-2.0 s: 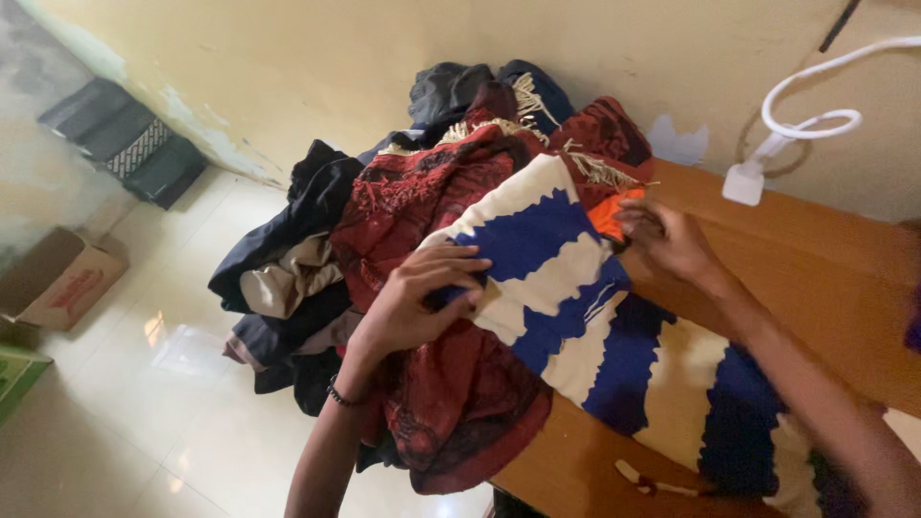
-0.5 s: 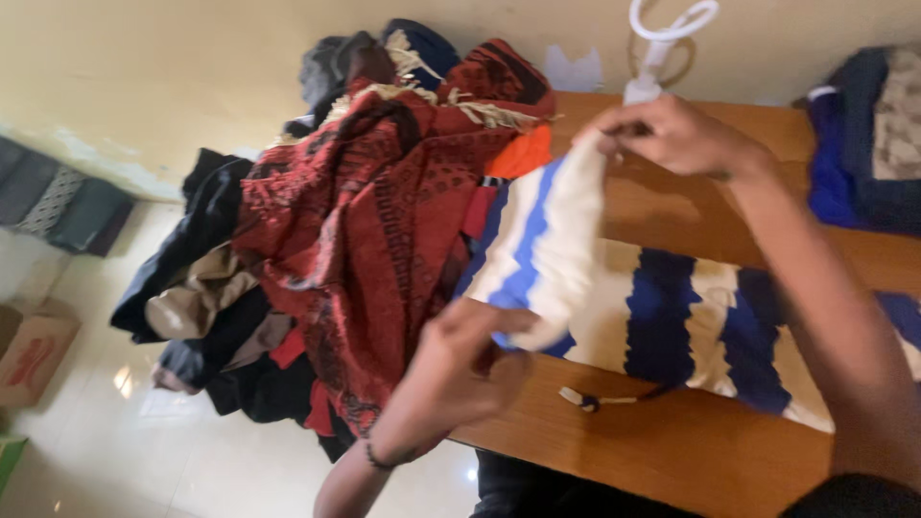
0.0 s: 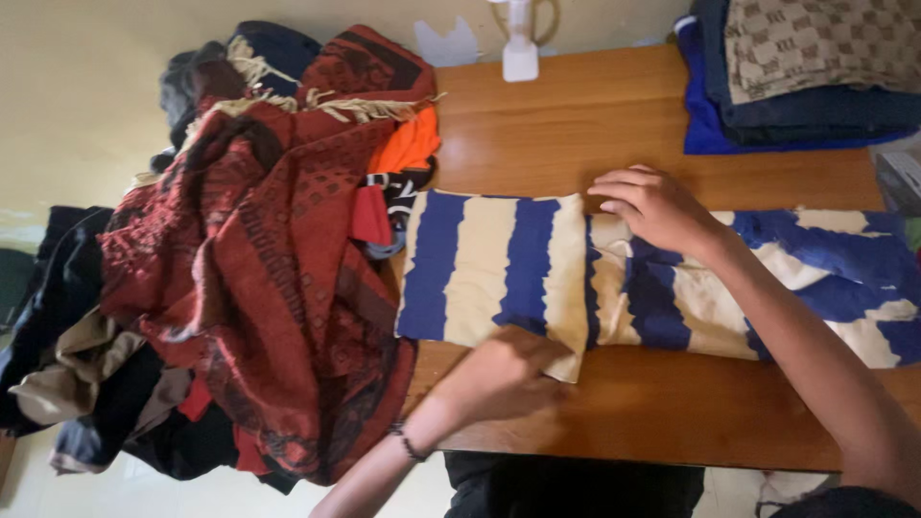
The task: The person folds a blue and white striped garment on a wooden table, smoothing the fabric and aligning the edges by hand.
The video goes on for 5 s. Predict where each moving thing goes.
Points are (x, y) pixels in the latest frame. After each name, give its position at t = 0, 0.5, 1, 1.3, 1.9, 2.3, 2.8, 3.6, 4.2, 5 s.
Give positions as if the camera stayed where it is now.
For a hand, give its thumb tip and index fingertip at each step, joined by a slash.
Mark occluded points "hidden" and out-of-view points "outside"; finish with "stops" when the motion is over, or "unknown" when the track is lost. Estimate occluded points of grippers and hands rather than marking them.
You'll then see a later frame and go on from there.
blue and white striped garment: (633, 288) (661, 283) (659, 275) (658, 259) (638, 272) (643, 273) (638, 264) stops
left hand: (566, 390)/(565, 358) (536, 288)/(524, 230) (559, 226)/(541, 190) (617, 194)/(607, 161) (607, 200)/(598, 195) (609, 197)/(597, 193) (605, 196)/(595, 191) (608, 202)/(600, 187) (605, 196)/(602, 191) (596, 179)/(589, 180)
right hand: (605, 210)/(592, 192) (705, 289)/(724, 239) (834, 178)/(858, 69) (685, 223)/(701, 165) (640, 216)/(648, 162) (623, 226)/(629, 159) (602, 242)/(609, 176) (634, 196)/(642, 188) (639, 195)/(646, 184) (607, 245)/(606, 233)

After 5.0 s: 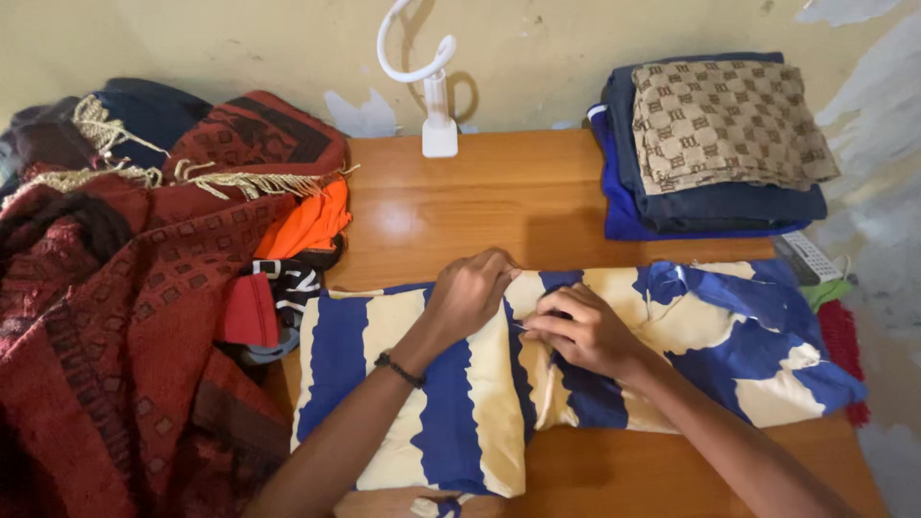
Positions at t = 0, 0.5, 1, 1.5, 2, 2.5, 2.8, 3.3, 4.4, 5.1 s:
right hand: (530, 339)/(529, 327) (523, 337)/(526, 327) (523, 338)/(527, 328) (543, 319)/(531, 314) (548, 299)/(546, 293) (545, 299)/(544, 295) (542, 303)/(541, 297) (543, 307)/(539, 300) (544, 317)/(537, 289) (542, 311)/(555, 264)

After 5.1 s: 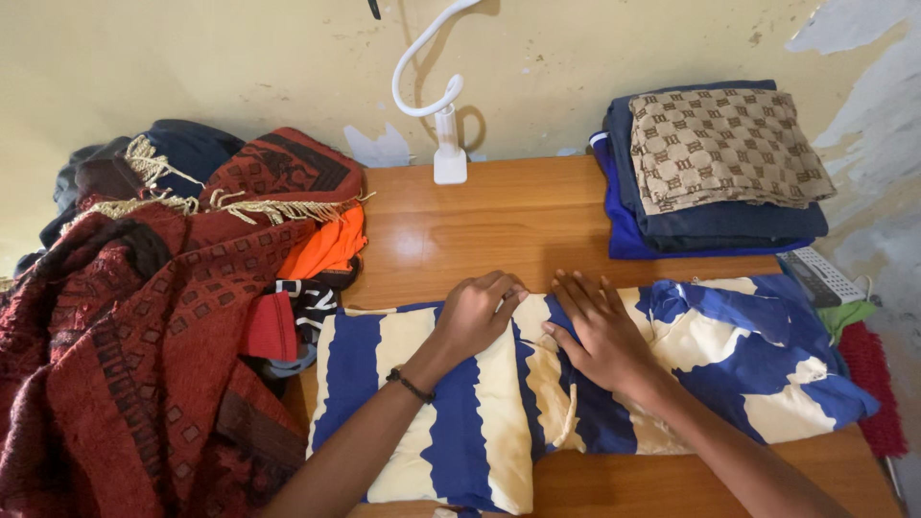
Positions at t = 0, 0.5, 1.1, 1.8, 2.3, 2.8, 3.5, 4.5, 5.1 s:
left hand: (525, 292)/(518, 291) (522, 296)/(515, 293) (521, 297)/(514, 296) (524, 298)/(516, 297) (524, 299)/(515, 297) (523, 300)/(515, 298) (523, 300)/(512, 290) (521, 303)/(512, 275) (562, 321)/(557, 286)
right hand: (548, 326)/(560, 280) (544, 323)/(560, 269) (542, 328)/(555, 282) (543, 329)/(554, 284) (544, 329)/(555, 286) (544, 329)/(554, 282) (550, 320)/(582, 272) (543, 325)/(560, 280) (588, 321)/(593, 296)

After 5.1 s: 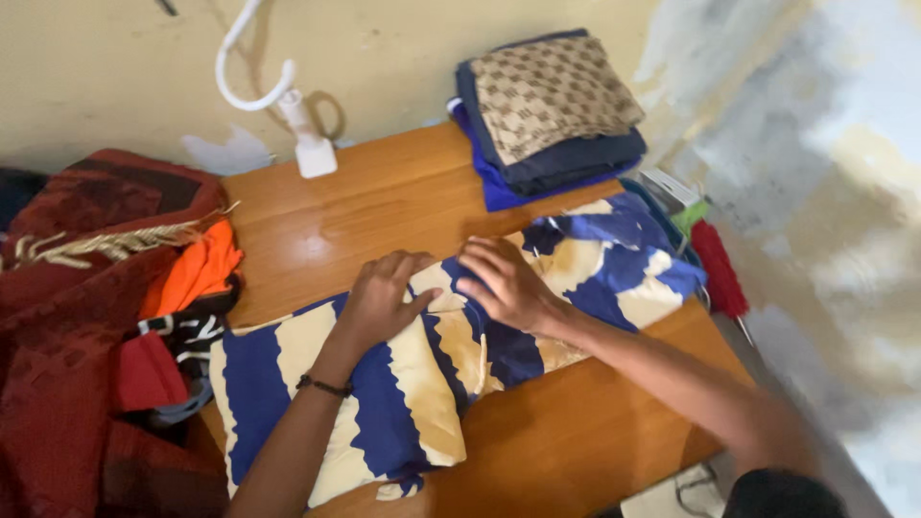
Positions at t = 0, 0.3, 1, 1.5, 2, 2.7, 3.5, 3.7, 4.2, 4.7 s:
blue and white striped garment: (468, 331) (465, 328) (473, 324) (471, 335) (467, 333) (465, 334) (422, 351) (422, 356) (439, 350) (470, 341)
left hand: (440, 293)/(427, 261) (440, 293)/(428, 271) (570, 255)/(565, 223) (546, 232)/(547, 221) (569, 276)/(575, 262) (561, 285)/(560, 270) (243, 330)/(238, 325) (271, 344)/(251, 334) (277, 342)/(258, 335) (305, 367)/(287, 359)
right hand: (466, 285)/(465, 261) (563, 284)/(560, 268) (625, 244)/(614, 219) (631, 229)/(628, 211) (651, 229)/(642, 208) (648, 236)/(634, 216) (333, 332)/(315, 320) (285, 348)/(270, 328) (310, 302)/(310, 299) (573, 267)/(593, 223)

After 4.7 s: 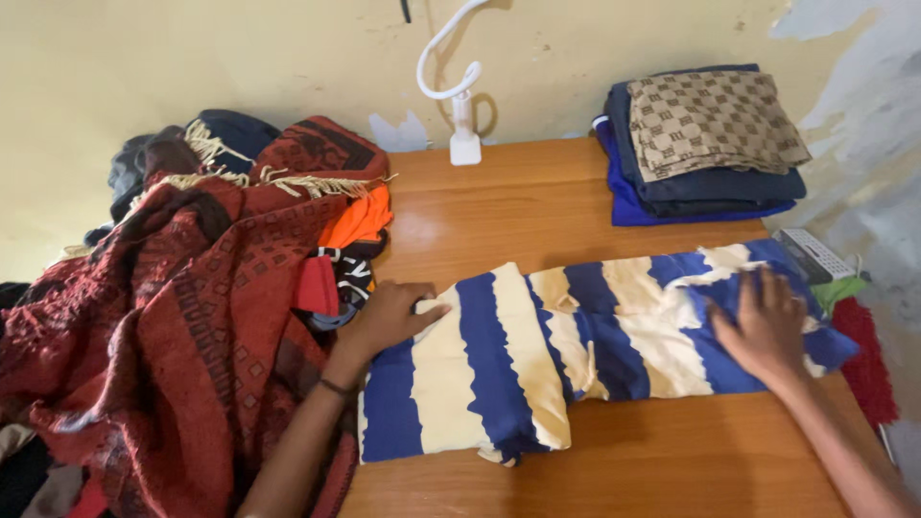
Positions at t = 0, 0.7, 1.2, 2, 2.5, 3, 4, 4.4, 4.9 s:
blue and white striped garment: (590, 338) (485, 298) (494, 278) (542, 330) (555, 330) (548, 322) (556, 318) stops
left hand: (448, 309)/(433, 299) (419, 273)/(419, 265) (423, 285)/(410, 276) (500, 416)/(482, 407) (510, 337)/(494, 319) (608, 280)/(582, 285) (617, 315)/(603, 312) (623, 312)/(621, 305) (613, 304)/(612, 302)
right hand: (709, 305)/(745, 268) (529, 163)/(557, 118) (528, 184)/(540, 154) (612, 344)/(610, 324) (610, 335)/(619, 318) (623, 331)/(626, 308) (622, 330)/(636, 325) (614, 362)/(615, 340) (610, 349)/(617, 347)

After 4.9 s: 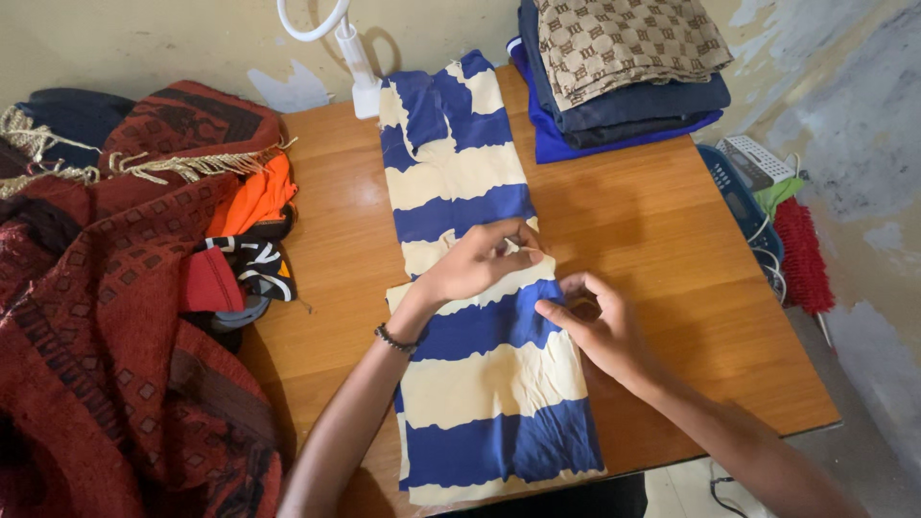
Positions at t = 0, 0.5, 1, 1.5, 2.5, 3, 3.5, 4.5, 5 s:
left hand: (535, 258)/(535, 255) (535, 249)/(536, 255) (539, 257)/(530, 239) (516, 239)/(510, 227) (394, 294)/(411, 292) (413, 304)/(426, 316) (406, 305)/(398, 316) (478, 262)/(426, 226) (456, 232)/(423, 200)
right hand: (542, 306)/(551, 302) (553, 298)/(546, 310) (565, 307)/(565, 297) (485, 352)/(506, 285) (490, 364)/(503, 298) (491, 362)/(504, 299) (487, 363)/(510, 297) (473, 255)/(502, 206) (473, 222)/(481, 197)

